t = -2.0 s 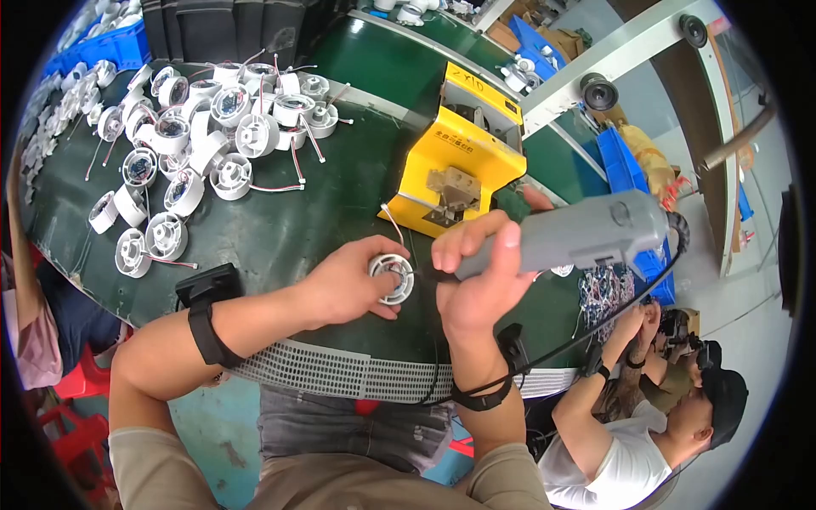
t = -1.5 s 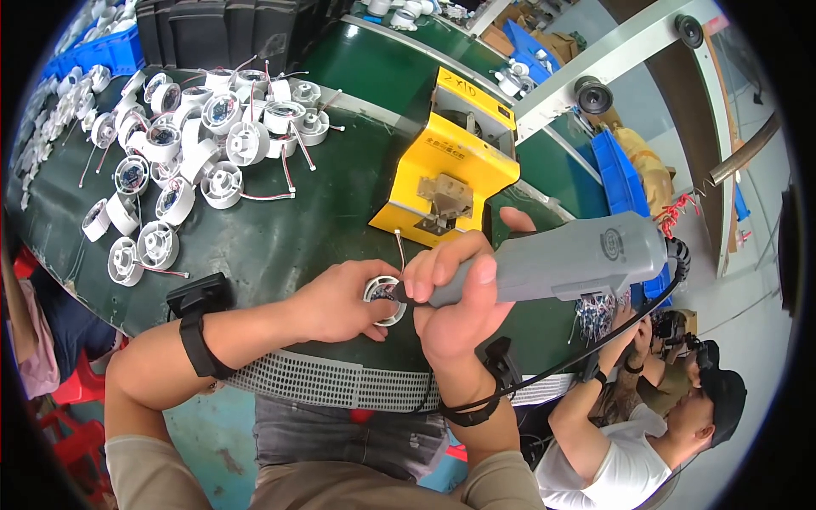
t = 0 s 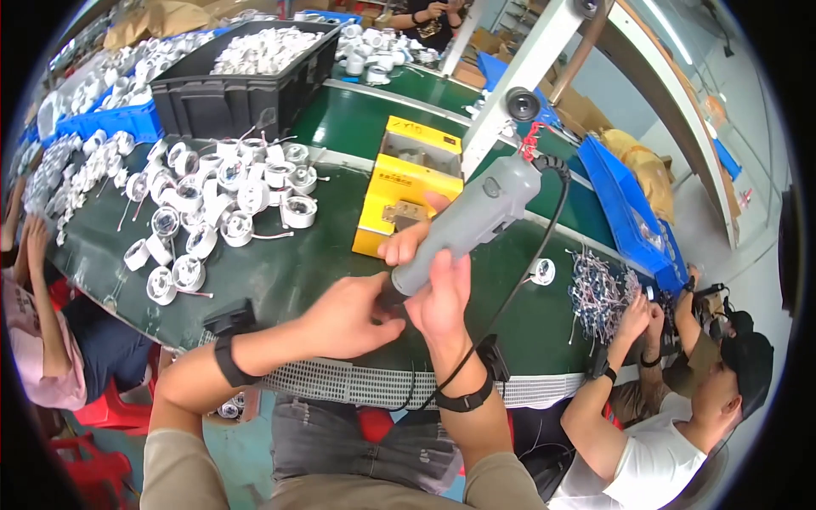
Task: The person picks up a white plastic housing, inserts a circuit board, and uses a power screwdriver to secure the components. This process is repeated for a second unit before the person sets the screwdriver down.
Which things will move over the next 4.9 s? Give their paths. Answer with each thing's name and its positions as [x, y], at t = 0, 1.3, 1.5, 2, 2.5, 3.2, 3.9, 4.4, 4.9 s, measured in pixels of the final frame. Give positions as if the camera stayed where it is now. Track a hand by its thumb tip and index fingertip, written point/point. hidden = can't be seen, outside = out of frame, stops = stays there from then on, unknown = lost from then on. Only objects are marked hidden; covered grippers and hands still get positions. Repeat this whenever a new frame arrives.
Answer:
grey electric screwdriver: [464, 227] [435, 247] [420, 227] [424, 219] [459, 222] [472, 231] [401, 201] [411, 199] [411, 199]
white round housing with wire: [542, 272] [542, 272] [542, 267] [443, 277] [402, 305] [400, 305] [398, 304] [387, 289] [370, 291]
left hand: [407, 324]/[399, 291] [400, 306]/[390, 291] [399, 296]/[391, 277] [387, 299]/[395, 276] [404, 296]/[392, 281] [420, 339]/[394, 331] [377, 279]/[360, 275] [394, 309]/[401, 275] [376, 309]/[381, 278]
right hand: [455, 249]/[429, 193] [492, 227]/[500, 213] [533, 262]/[559, 254] [428, 287]/[441, 261] [401, 285]/[432, 234] [496, 194]/[460, 183] [398, 309]/[410, 284] [397, 297]/[401, 273] [385, 306]/[389, 295]

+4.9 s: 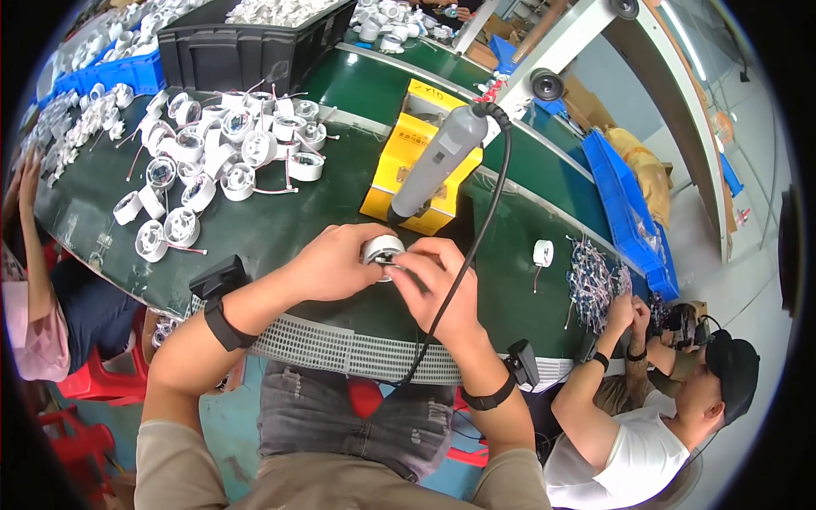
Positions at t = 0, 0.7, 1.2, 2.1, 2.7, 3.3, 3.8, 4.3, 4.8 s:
grey electric screwdriver: [437, 162] [437, 162] [438, 156] [517, 157] [488, 197] [479, 198] [476, 192] [481, 201] [495, 200]
left hand: [384, 274]/[390, 242] [386, 275]/[395, 235] [384, 262]/[392, 256] [381, 252]/[382, 244] [381, 252]/[386, 244] [382, 250]/[385, 241] [381, 248]/[391, 237] [380, 243]/[395, 238] [375, 240]/[386, 221]
right hand: [395, 271]/[402, 259] [401, 259]/[411, 239] [395, 184]/[438, 147] [481, 141]/[494, 128] [448, 192]/[458, 166] [431, 201]/[438, 178] [446, 202]/[443, 167] [459, 206]/[451, 175] [520, 192]/[490, 166]

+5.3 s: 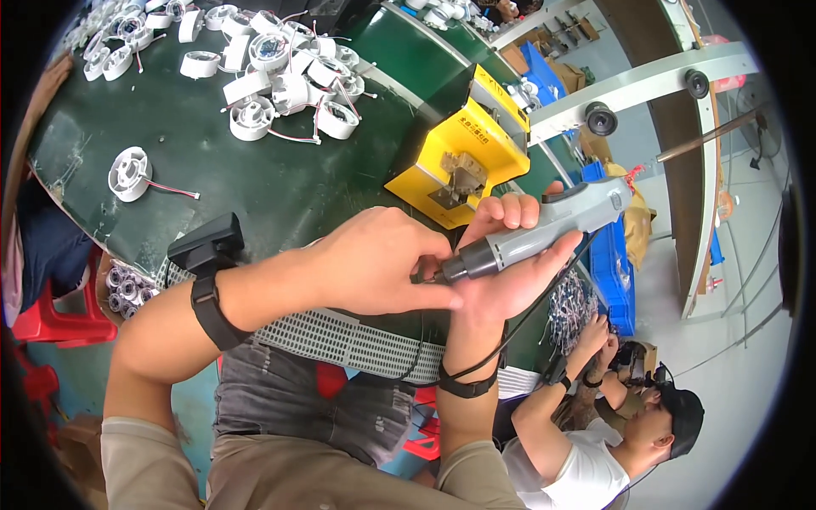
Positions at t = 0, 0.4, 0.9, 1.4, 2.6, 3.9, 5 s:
grey electric screwdriver: [542, 229] [547, 230] [572, 263] [582, 254] [543, 228] [530, 168] [530, 168]
white round housing with wire: [390, 227] [380, 223] [380, 223] [380, 223] [382, 232] [314, 137] [314, 137]
white round housing with wire: [545, 268] [545, 268] [545, 268] [545, 268] [545, 268] [428, 274] [410, 266]
left hand: [443, 303]/[433, 270] [450, 300]/[428, 283] [441, 294]/[445, 267] [442, 268]/[442, 233] [388, 227]/[396, 222] [422, 258]/[433, 249] [415, 244]/[421, 244]
right hand: [581, 234]/[557, 184] [569, 231]/[551, 182] [546, 241]/[570, 205] [584, 249]/[581, 193] [499, 209]/[491, 183] [398, 324]/[435, 242] [411, 276]/[423, 262]

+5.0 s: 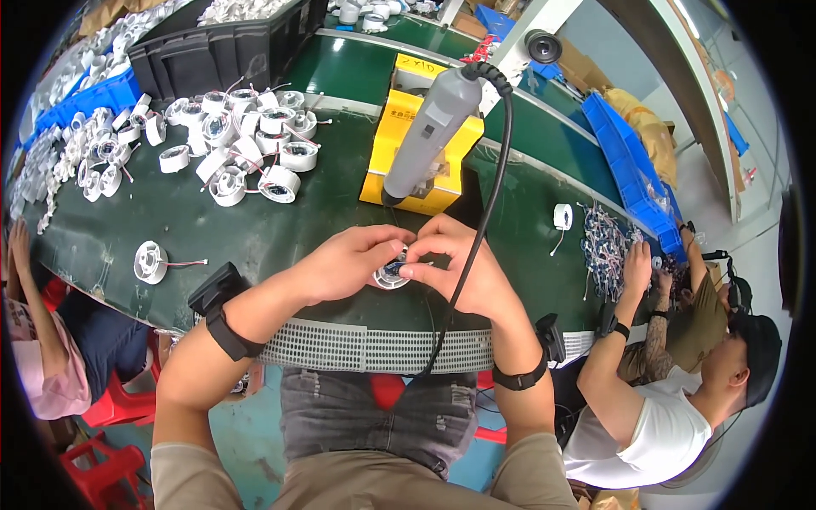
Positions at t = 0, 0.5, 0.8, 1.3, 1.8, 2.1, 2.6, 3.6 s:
grey electric screwdriver: [430, 135] [430, 135] [430, 135] [466, 122] [513, 110] [506, 106] [503, 147] [477, 149]
white round housing with wire: [391, 265] [391, 261] [392, 261] [387, 257] [382, 252] [382, 251] [381, 250] hidden
left hand: [400, 243]/[414, 240] [403, 250]/[414, 241] [399, 273]/[414, 247] [397, 268]/[403, 243] [395, 257]/[403, 243] stops
right hand: [407, 273]/[414, 256] [408, 270]/[414, 254] [409, 269]/[425, 256] [427, 151]/[453, 119] [506, 113]/[498, 95] [499, 109]/[492, 98] [489, 168]/[474, 136] [467, 176]/[450, 143]

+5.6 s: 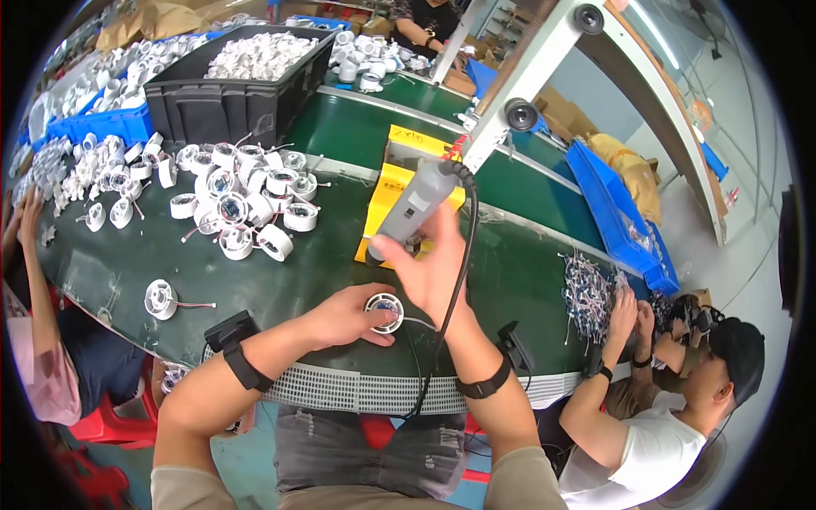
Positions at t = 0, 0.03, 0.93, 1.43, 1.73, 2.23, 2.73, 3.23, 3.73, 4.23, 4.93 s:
grey electric screwdriver: [413, 209] [412, 207] [506, 190] [497, 190] [504, 234] [489, 238] [470, 227] [460, 228] [464, 228] [440, 207] [440, 207]
white round housing with wire: [384, 312] [383, 312] [390, 312] [391, 312] [388, 310] [388, 310] [383, 310] [378, 306] [383, 308] [253, 175] [198, 188]
white round housing with wire: [539, 269] [539, 269] [539, 269] [539, 269] [539, 269] [539, 269] [539, 269] [539, 269] [539, 269] [539, 269] [397, 309]
left hand: [394, 314]/[398, 299] [393, 314]/[398, 299] [397, 311]/[402, 306] [398, 312]/[404, 300] [397, 312]/[402, 297] [397, 312]/[401, 296] [394, 310]/[398, 299] [391, 306]/[396, 295] [393, 309]/[398, 297] [278, 211]/[255, 158] [405, 305]/[413, 288]
right hand: [389, 244]/[424, 210] [374, 241]/[402, 206] [473, 176]/[474, 169] [461, 180]/[462, 174] [462, 229]/[460, 209] [445, 236]/[443, 218] [422, 236]/[425, 220] [420, 239]/[420, 221] [416, 242]/[414, 226] [491, 219]/[483, 204] [396, 339]/[410, 269]

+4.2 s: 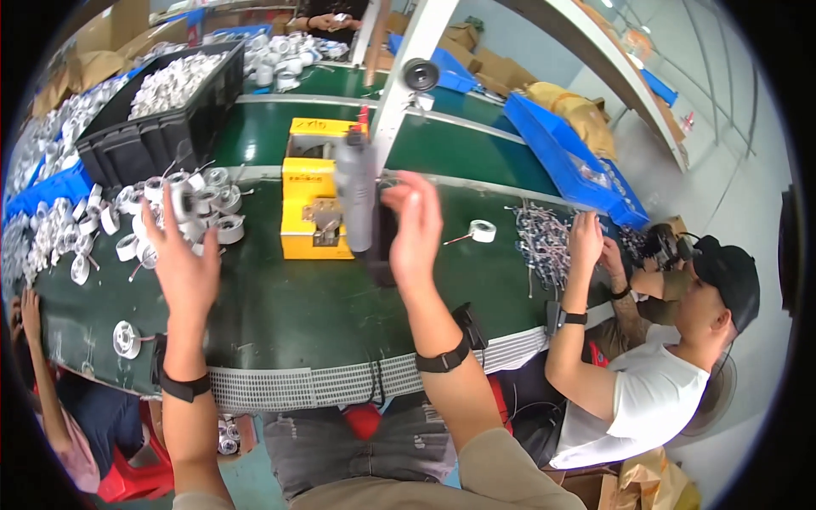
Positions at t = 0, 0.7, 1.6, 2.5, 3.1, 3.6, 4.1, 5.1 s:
grey electric screwdriver: [356, 189] [356, 189] [426, 159] [410, 211] [399, 209] [394, 208] [380, 199] [346, 205]
white round housing with wire: [181, 201] [136, 228] [136, 228] [136, 228] [136, 228] [136, 228] [136, 228] hidden
white round housing with wire: [482, 231] [330, 300] [321, 297] [311, 296] [308, 297] [309, 296] [309, 295] hidden
left hand: [205, 231]/[173, 187] [337, 295]/[349, 275] [329, 299]/[336, 281] [325, 297]/[333, 282] [318, 294]/[328, 283] [320, 295]/[329, 282] [319, 292]/[327, 280] [331, 314]/[327, 305]
right hand: [409, 190]/[401, 176] [340, 330]/[336, 258] [375, 154]/[389, 138] [360, 215]/[367, 195] [340, 220]/[349, 197] [338, 220]/[347, 198] [324, 223]/[330, 201] [351, 221]/[315, 202]

